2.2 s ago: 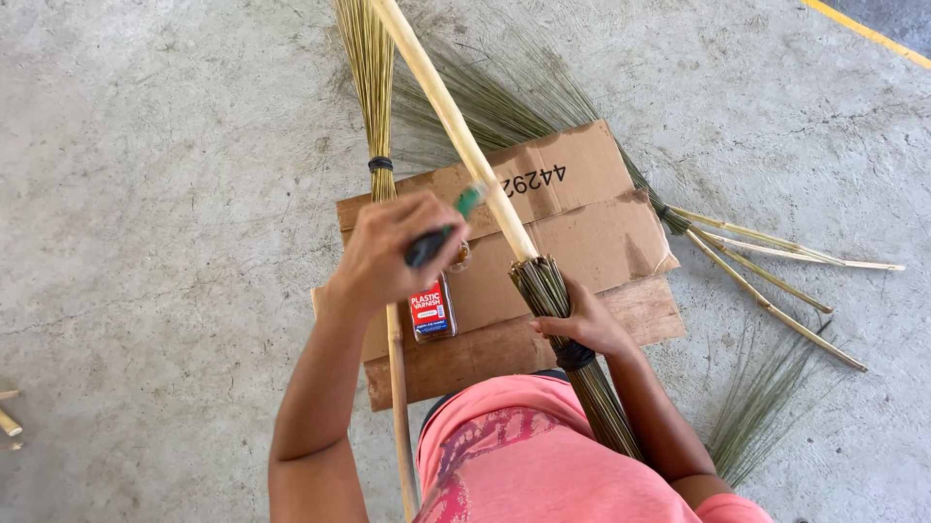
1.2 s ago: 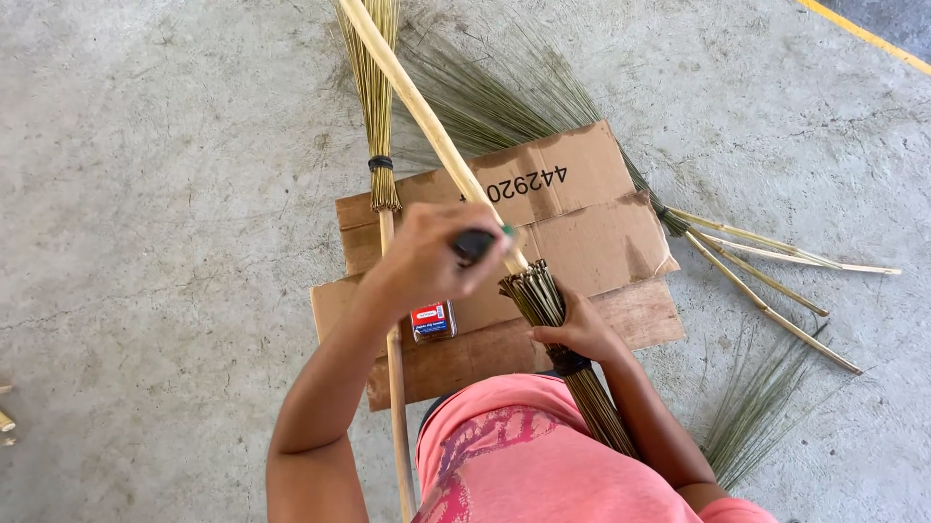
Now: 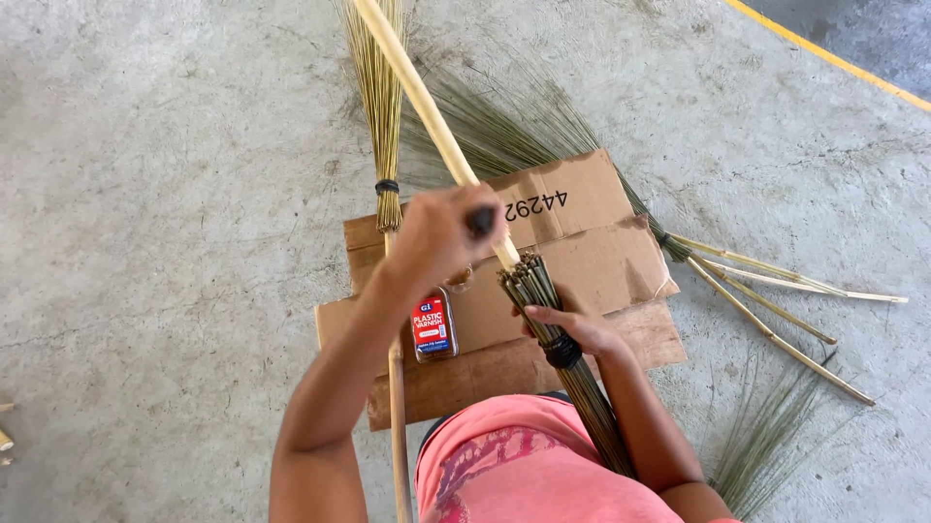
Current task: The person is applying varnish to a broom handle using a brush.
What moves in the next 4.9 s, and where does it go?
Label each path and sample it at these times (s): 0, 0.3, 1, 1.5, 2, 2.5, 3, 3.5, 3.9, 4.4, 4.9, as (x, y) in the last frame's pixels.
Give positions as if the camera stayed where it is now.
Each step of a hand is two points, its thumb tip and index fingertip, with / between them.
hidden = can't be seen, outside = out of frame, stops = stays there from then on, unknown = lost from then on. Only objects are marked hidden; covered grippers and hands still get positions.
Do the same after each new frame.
stick broom with thick pale wooden handle: (505, 251) (505, 251) (538, 256) (537, 259) (542, 258) (532, 257) (518, 261) (514, 263) (508, 266) (511, 268) (520, 266)
green and black paintbrush: (484, 222) (444, 205) (403, 205) (449, 264) (436, 260) (412, 251) (483, 215) (487, 194) (512, 189) (508, 158) (478, 185)
left hand: (504, 213)/(492, 218) (461, 189)/(445, 196) (419, 202)/(401, 208) (461, 265)/(449, 260) (442, 256)/(431, 258) (411, 245)/(405, 252) (492, 198)/(475, 208) (507, 192)/(490, 200) (526, 192)/(511, 190) (520, 163)/(511, 164) (495, 175)/(483, 187)
right hand: (527, 310)/(524, 294) (525, 309)/(528, 306) (548, 320)/(558, 312) (545, 321)/(555, 312) (585, 290)/(555, 303) (571, 300)/(549, 305) (539, 316)/(536, 299) (532, 324)/(538, 299) (525, 329)/(543, 292) (523, 338)/(542, 298) (546, 327)/(540, 303)

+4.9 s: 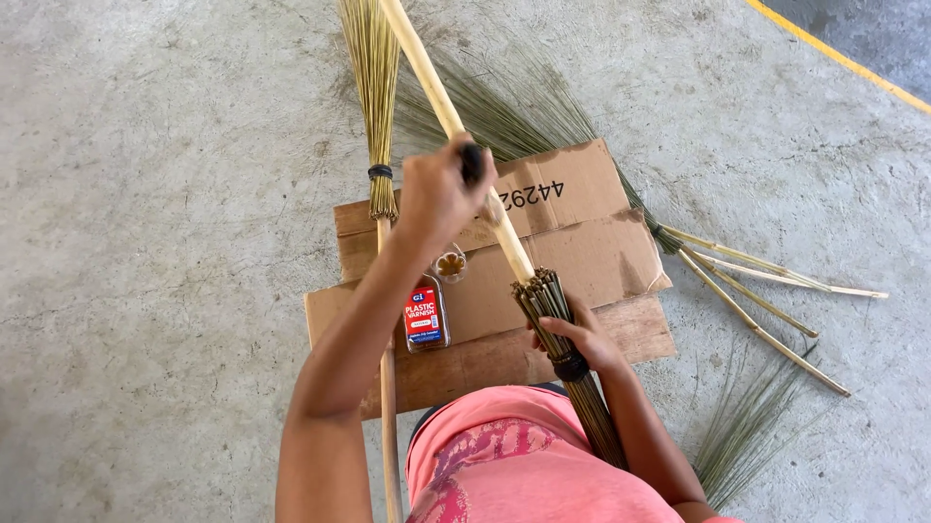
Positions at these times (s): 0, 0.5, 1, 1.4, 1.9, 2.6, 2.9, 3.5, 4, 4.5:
stick broom with thick pale wooden handle: (516, 257) (520, 262) (519, 269) (548, 256) (565, 268) (552, 271) (546, 274) stops
green and black paintbrush: (477, 174) (462, 199) (442, 186) (434, 240) (444, 258) (476, 208) (455, 164) (502, 202) (473, 160) (452, 173)
left hand: (496, 164)/(482, 177) (477, 183)/(464, 198) (458, 173)/(442, 183) (442, 228)/(431, 238) (453, 259)/(443, 255) (478, 194)/(466, 203) (480, 163)/(463, 173) (517, 183)/(504, 191) (489, 141)/(476, 150) (461, 150)/(448, 162)
right hand: (542, 320)/(536, 296) (559, 310)/(542, 289) (541, 337)/(537, 300) (560, 323)/(583, 280) (575, 331)/(588, 288) (556, 337)/(573, 302) (555, 340)/(571, 295) (545, 340)/(557, 296) (546, 339)/(559, 294) (557, 348)/(560, 321)

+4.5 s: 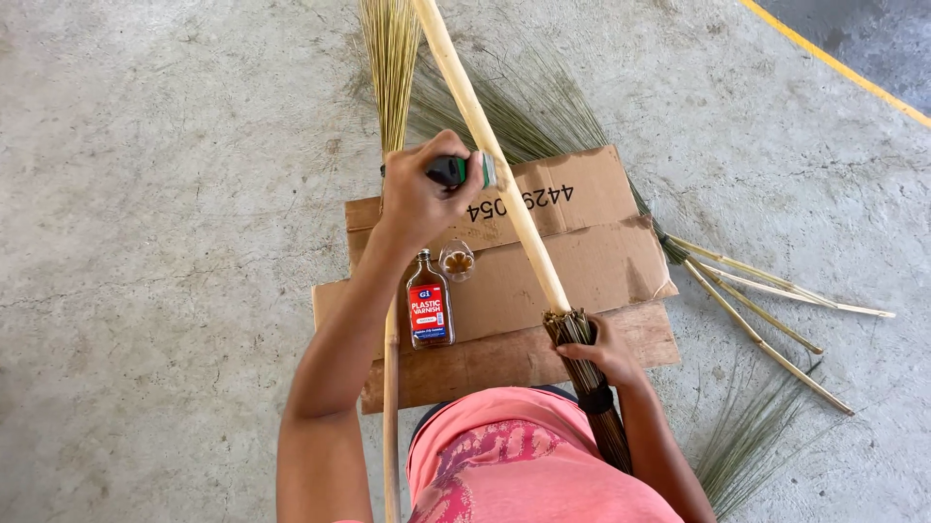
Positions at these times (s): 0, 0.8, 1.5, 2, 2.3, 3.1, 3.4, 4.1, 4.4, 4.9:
stick broom with thick pale wooden handle: (548, 283) (543, 278) (543, 288) (537, 294) (536, 300) (542, 265) (549, 283) (551, 270) (549, 280) (548, 281)
green and black paintbrush: (465, 171) (464, 180) (474, 211) (436, 145) (409, 94) (538, 298) (493, 224) (508, 291) (474, 279) (462, 290)
left hand: (476, 148)/(462, 160) (486, 173)/(472, 178) (480, 186)/(463, 195) (448, 115)/(433, 135) (428, 69)/(412, 90) (552, 294)/(544, 293) (515, 227)/(499, 238) (506, 288)/(507, 285) (491, 288)/(484, 276) (474, 293)/(462, 284)
right hand: (561, 352)/(564, 325) (557, 341)/(555, 312) (564, 356)/(542, 341) (565, 367)/(539, 348) (564, 375)/(539, 353) (581, 344)/(541, 340) (585, 342)/(543, 337) (591, 316)/(544, 329) (593, 314)/(548, 335) (593, 310)/(555, 339)

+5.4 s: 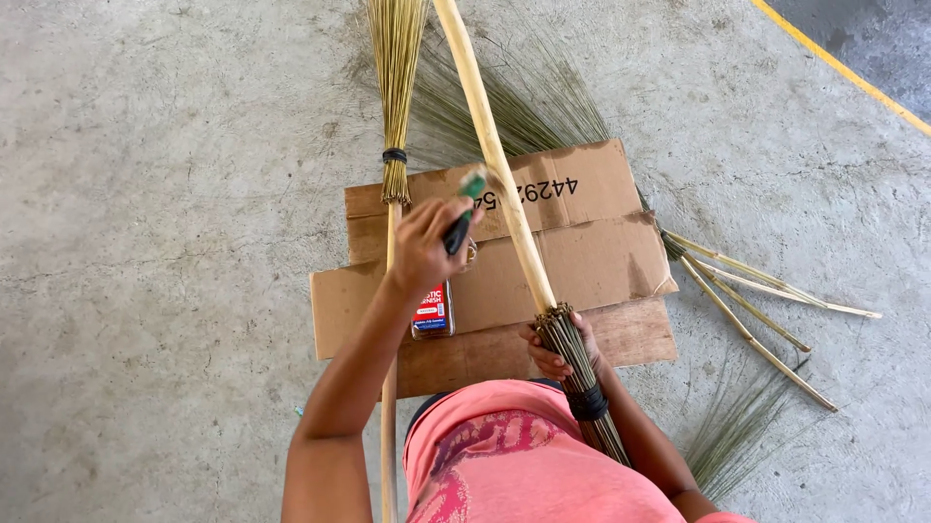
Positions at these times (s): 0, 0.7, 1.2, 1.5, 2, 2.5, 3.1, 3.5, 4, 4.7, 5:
stick broom with thick pale wooden handle: (535, 278) (530, 295) (530, 310) (531, 317) (529, 322) (529, 318) (518, 325) (518, 326) (518, 326) (511, 272) (504, 247)
green and black paintbrush: (467, 209) (397, 98) (406, 101) (348, 63) (382, 63) (273, 12) (325, 54) (334, 42) (344, 59) (493, 229) (498, 269)
left hand: (478, 211)/(468, 203) (403, 97)/(395, 99) (414, 66)/(396, 81) (354, 29)/(353, 52) (387, 24)/(378, 44) (286, 11)/(280, 13) (311, 1)/(308, 30) outside/(329, 10) (342, 18)/(338, 44) (512, 215)/(496, 219) (518, 250)/(502, 261)
right hand: (579, 315)/(544, 339) (585, 345)/(554, 372) (575, 369)/(543, 379) (579, 385)/(550, 397) (575, 390)/(548, 399) (577, 387)/(548, 396) (567, 402)/(541, 396) (562, 405)/(537, 396) (562, 403)/(540, 391) (526, 342)/(531, 310) (523, 334)/(542, 291)

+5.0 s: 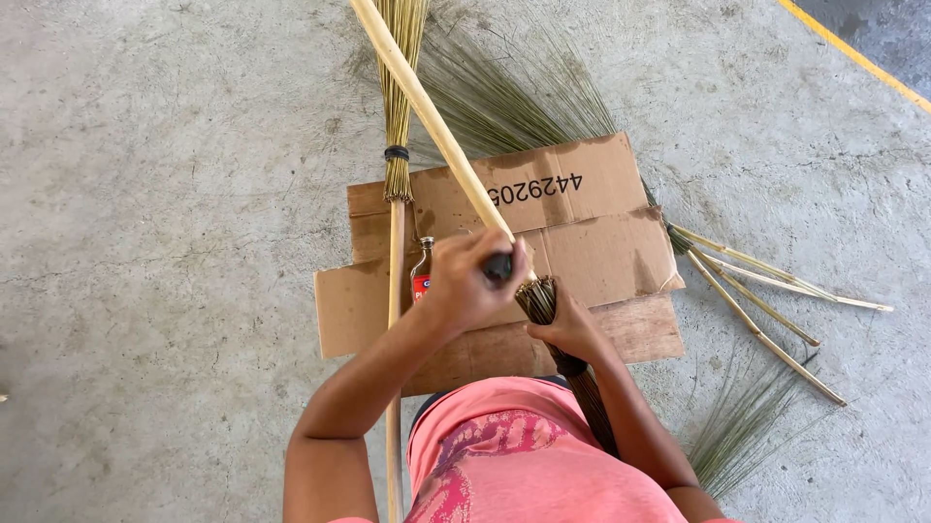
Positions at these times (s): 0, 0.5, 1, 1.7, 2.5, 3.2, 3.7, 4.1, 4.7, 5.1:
stick broom with thick pale wooden handle: (509, 241) (512, 263) (517, 272) (523, 288) (536, 279) (563, 278) (567, 279) (558, 279) (546, 282) (540, 285)
green and black paintbrush: (505, 269) (454, 192) (419, 145) (375, 105) (275, 39) (462, 241) (424, 228) (403, 128) (389, 105) (371, 99)
left hand: (525, 249)/(510, 260) (456, 163)/(443, 183) (411, 114)/(405, 143) (362, 66)/(361, 95) (285, 30)/(263, 46) (471, 243)/(461, 235) (429, 219)/(417, 226) (406, 109)/(391, 126) (406, 88)/(395, 106) (375, 70)/(361, 77)
right hand: (528, 330)/(548, 286) (533, 335)/(536, 301) (544, 356)/(555, 294) (556, 376)/(563, 328) (568, 362)/(578, 324) (582, 350)/(586, 322) stops

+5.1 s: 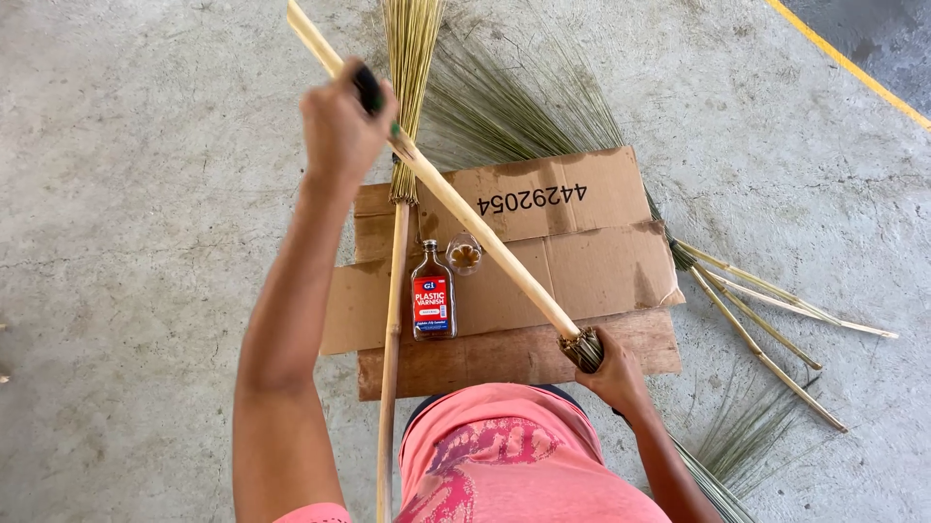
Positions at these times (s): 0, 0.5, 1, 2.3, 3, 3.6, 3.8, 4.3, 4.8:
stick broom with thick pale wooden handle: (543, 301) (545, 301) (539, 297) (571, 295) (576, 295) (569, 308) (558, 310) (552, 319) (543, 326)
green and black paintbrush: (383, 112) (435, 173) (392, 120) (472, 254) (457, 250) (426, 131) (379, 83) (319, 40) (271, 49)
left hand: (388, 84)/(374, 90) (456, 155)/(439, 173) (402, 99)/(386, 110) (482, 256)/(470, 254) (465, 252)/(453, 250) (429, 111)/(415, 123) (399, 73)/(382, 87) (337, 19)/(328, 39) (272, 15)/(272, 24)
right hand: (578, 371)/(589, 339) (578, 370)/(591, 344) (574, 365)/(589, 331) (578, 369)/(587, 339) (584, 371)/(592, 342) (588, 385)/(589, 353) (586, 391)/(587, 356) (584, 399)/(587, 354) (587, 407)/(584, 363)

